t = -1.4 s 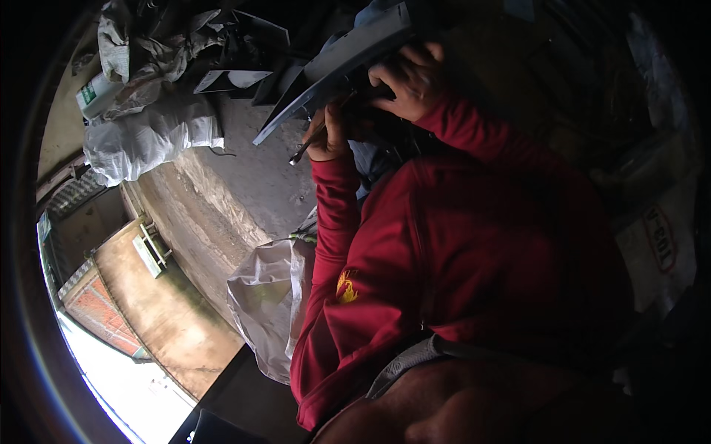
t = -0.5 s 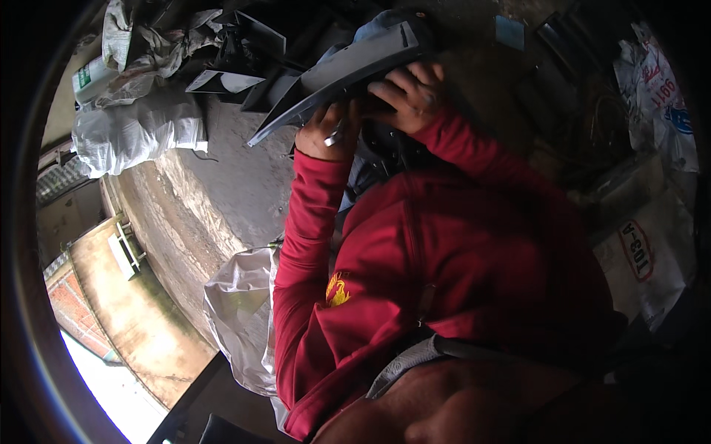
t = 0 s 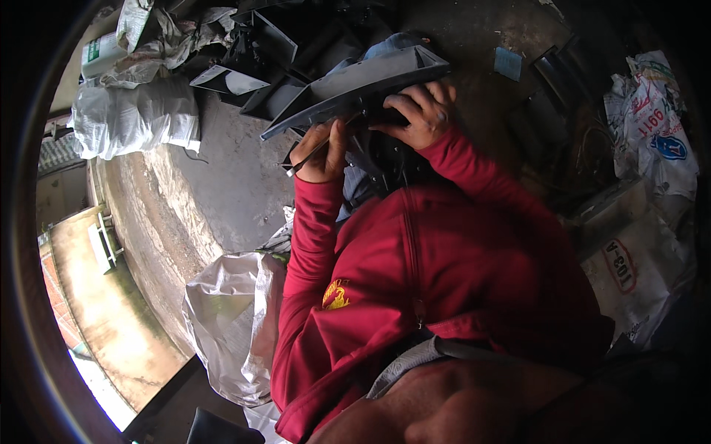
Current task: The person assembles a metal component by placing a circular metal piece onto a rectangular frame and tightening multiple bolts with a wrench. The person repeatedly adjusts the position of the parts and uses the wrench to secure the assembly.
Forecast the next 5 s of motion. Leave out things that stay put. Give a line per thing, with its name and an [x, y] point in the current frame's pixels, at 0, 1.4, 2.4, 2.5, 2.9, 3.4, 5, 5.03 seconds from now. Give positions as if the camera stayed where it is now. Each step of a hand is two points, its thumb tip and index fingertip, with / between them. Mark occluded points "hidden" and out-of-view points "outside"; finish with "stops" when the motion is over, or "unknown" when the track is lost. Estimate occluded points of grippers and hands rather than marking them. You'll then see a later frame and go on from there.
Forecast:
assembled black horn with flange: [358, 89] [361, 90] [367, 93] [365, 94] [368, 98] [369, 95] [259, 152] [261, 151]
silver combination wrench: [309, 157] [384, 142] [344, 155] [343, 156] [337, 161] [286, 173] [246, 141] [249, 139]
left hand: [348, 123]/[348, 118] [374, 122]/[371, 122] [360, 125]/[365, 123] [361, 124]/[369, 120] [357, 127]/[367, 118] [303, 143]/[326, 127] [256, 149]/[250, 141] [261, 147]/[254, 139]
right hand: [378, 125]/[390, 104] [384, 125]/[392, 105] [381, 129]/[394, 108] [382, 128]/[395, 108] [386, 127]/[397, 109] [391, 121]/[396, 103] [452, 108]/[457, 99] [455, 113]/[460, 104]

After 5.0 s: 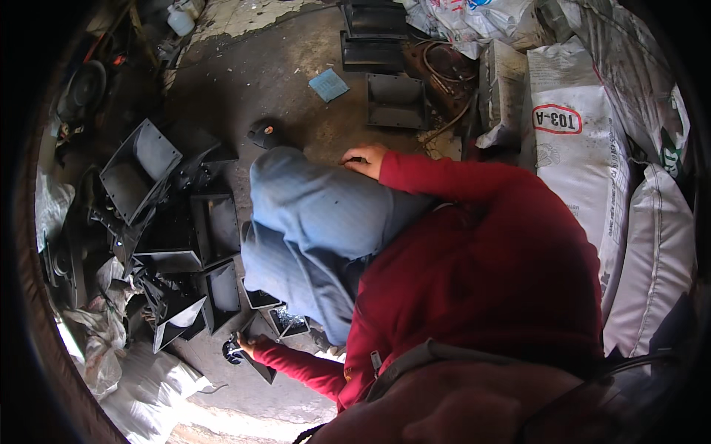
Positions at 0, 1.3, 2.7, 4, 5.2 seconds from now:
silver combination wrench: [238, 341] [291, 334] hidden hidden hidden
black rectangular frame: [396, 102] [378, 80] [305, 236] [311, 266] [332, 267]
black neck piece with circular flange: hidden hidden [397, 403] outside [266, 234]
left hand: [252, 337]/[241, 336] [298, 329]/[293, 320] [395, 390]/[393, 392] outside [268, 312]/[223, 317]
right hand: [349, 170]/[343, 158] [395, 50]/[396, 44] [246, 237]/[242, 234] [272, 236]/[247, 228] [311, 222]/[277, 208]

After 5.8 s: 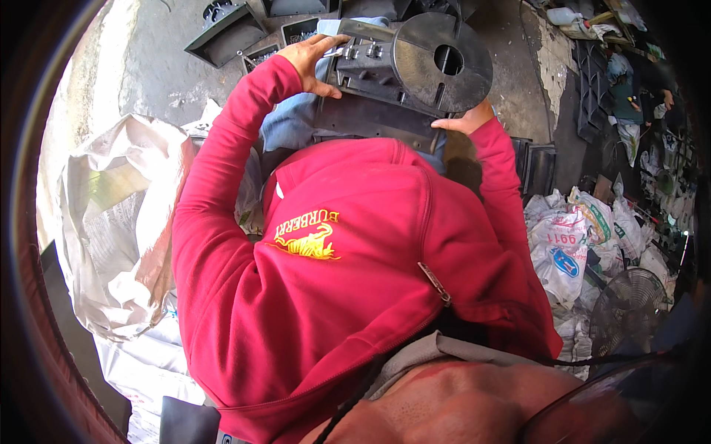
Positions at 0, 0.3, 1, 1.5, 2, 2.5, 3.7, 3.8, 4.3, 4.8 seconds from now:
silver combination wrench: [332, 53] [336, 50] [310, 45] [344, 22] hidden hidden [247, 66] [252, 66] [248, 67] [284, 1]
black rectangular frame: [378, 117] [377, 117] [382, 113] [382, 113] [377, 118] [376, 120] [389, 83] [397, 89] [389, 94] [389, 94]
black neck piece with circular flange: [422, 67] [422, 68] [413, 38] [427, 43] [420, 76] [417, 72] [421, 77] stops
left hand: [335, 94]/[348, 35] [340, 92]/[352, 31] [332, 67]/[333, 36] [336, 82]/[346, 22] [337, 99]/[350, 40] [333, 91]/[347, 36] [267, 76]/[262, 77] [279, 74]/[275, 66] [275, 75]/[270, 75] [305, 6]/[306, 9]
right hand: [434, 124]/[453, 72] [433, 123]/[451, 74] [458, 91]/[451, 54] [445, 109]/[458, 57] [428, 120]/[445, 73] [431, 122]/[448, 75] [460, 120]/[468, 98] [471, 120]/[473, 108] [545, 57]/[497, 34] outside

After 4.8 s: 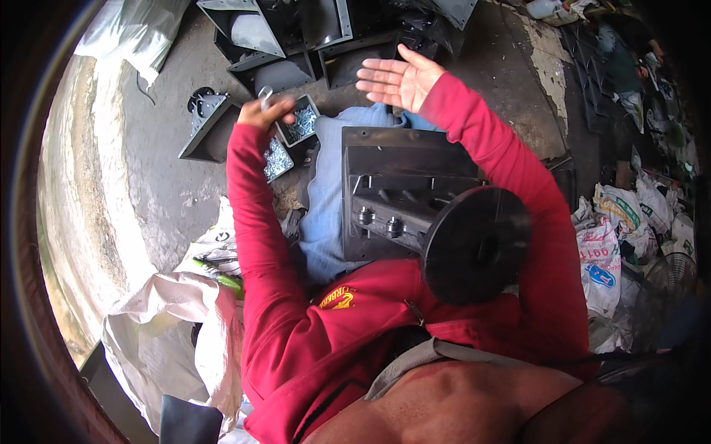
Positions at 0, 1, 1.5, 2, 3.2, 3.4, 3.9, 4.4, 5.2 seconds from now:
silver combination wrench: [264, 100] [313, 123] hidden hidden [417, 283] [346, 256] [342, 256] [394, 275] [361, 267]
handful of nuts and bolts: hidden [478, 117] [501, 131] [521, 156] [429, 248] [411, 263] [394, 254] [395, 256] [397, 261]
left hand: [290, 102]/[292, 102] [309, 136]/[306, 137] [306, 135]/[300, 136] [304, 130]/[296, 131] [415, 284]/[430, 271] [375, 263]/[376, 254] [353, 263]/[353, 255] [392, 277]/[398, 266] [357, 267]/[358, 255]
right hand: [402, 45]/[365, 64] [476, 90]/[463, 96] [504, 104]/[491, 107] [530, 129]/[518, 131] [419, 235]/[403, 242] [406, 244]/[387, 244] [387, 233]/[360, 237] [395, 229]/[356, 246] [376, 248]/[368, 244]

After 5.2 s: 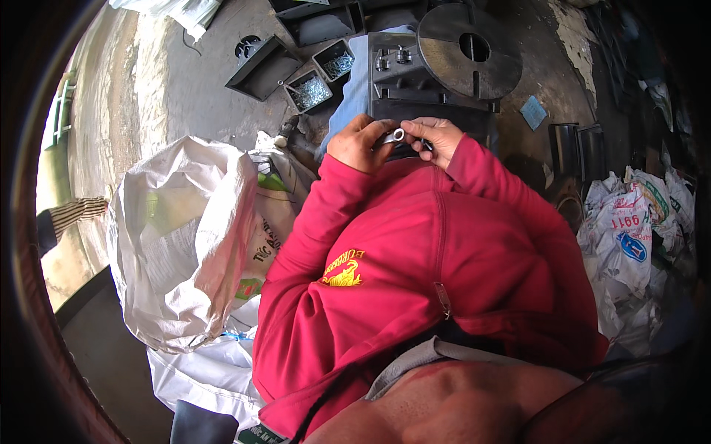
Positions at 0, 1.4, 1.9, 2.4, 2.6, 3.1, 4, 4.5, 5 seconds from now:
silver combination wrench: [390, 138] [339, 138] [352, 110] [365, 112] [371, 120] [374, 123] [363, 109] [372, 109] [371, 108]
left hand: [386, 138]/[387, 123] [345, 146]/[338, 135] [369, 103]/[364, 91] [380, 98]/[376, 91] [379, 101]/[379, 94] [370, 110]/[381, 99] [376, 101]/[370, 95] [382, 106]/[376, 90] [380, 105]/[374, 90]
right hand: [406, 126]/[398, 128] [402, 92]/[399, 107] [400, 95]/[409, 111] [396, 97]/[404, 109] [396, 100]/[404, 111] [391, 98]/[404, 113] [388, 99]/[399, 114] [392, 98]/[396, 109] [394, 99]/[403, 111]

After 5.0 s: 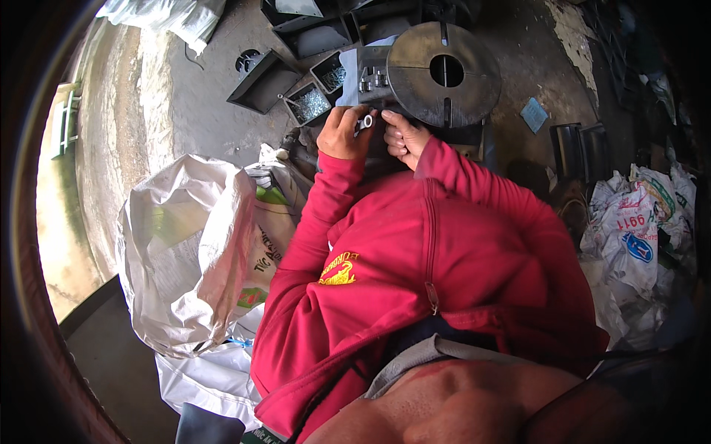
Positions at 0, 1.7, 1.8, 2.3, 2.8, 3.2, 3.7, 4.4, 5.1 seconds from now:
silver combination wrench: [362, 124] [356, 133] [368, 133] [359, 133] [354, 126] [360, 124] [365, 122] [339, 165] [374, 150]
black rectangular frame: [420, 120] [412, 121] [412, 119] [407, 115] [403, 113] [399, 110] [402, 108] [394, 117] [400, 108]
black neck piece with circular flange: [431, 75] [437, 89] [435, 88] [438, 92] [434, 93] [436, 90] [439, 86] [441, 84] [445, 80]
left hand: [371, 121]/[364, 107] [368, 128]/[366, 114] [372, 129]/[369, 116] [374, 123]/[367, 113] [371, 118]/[362, 108] [369, 122]/[363, 110] [368, 122]/[368, 109] [322, 175]/[326, 170] [370, 144]/[378, 138]

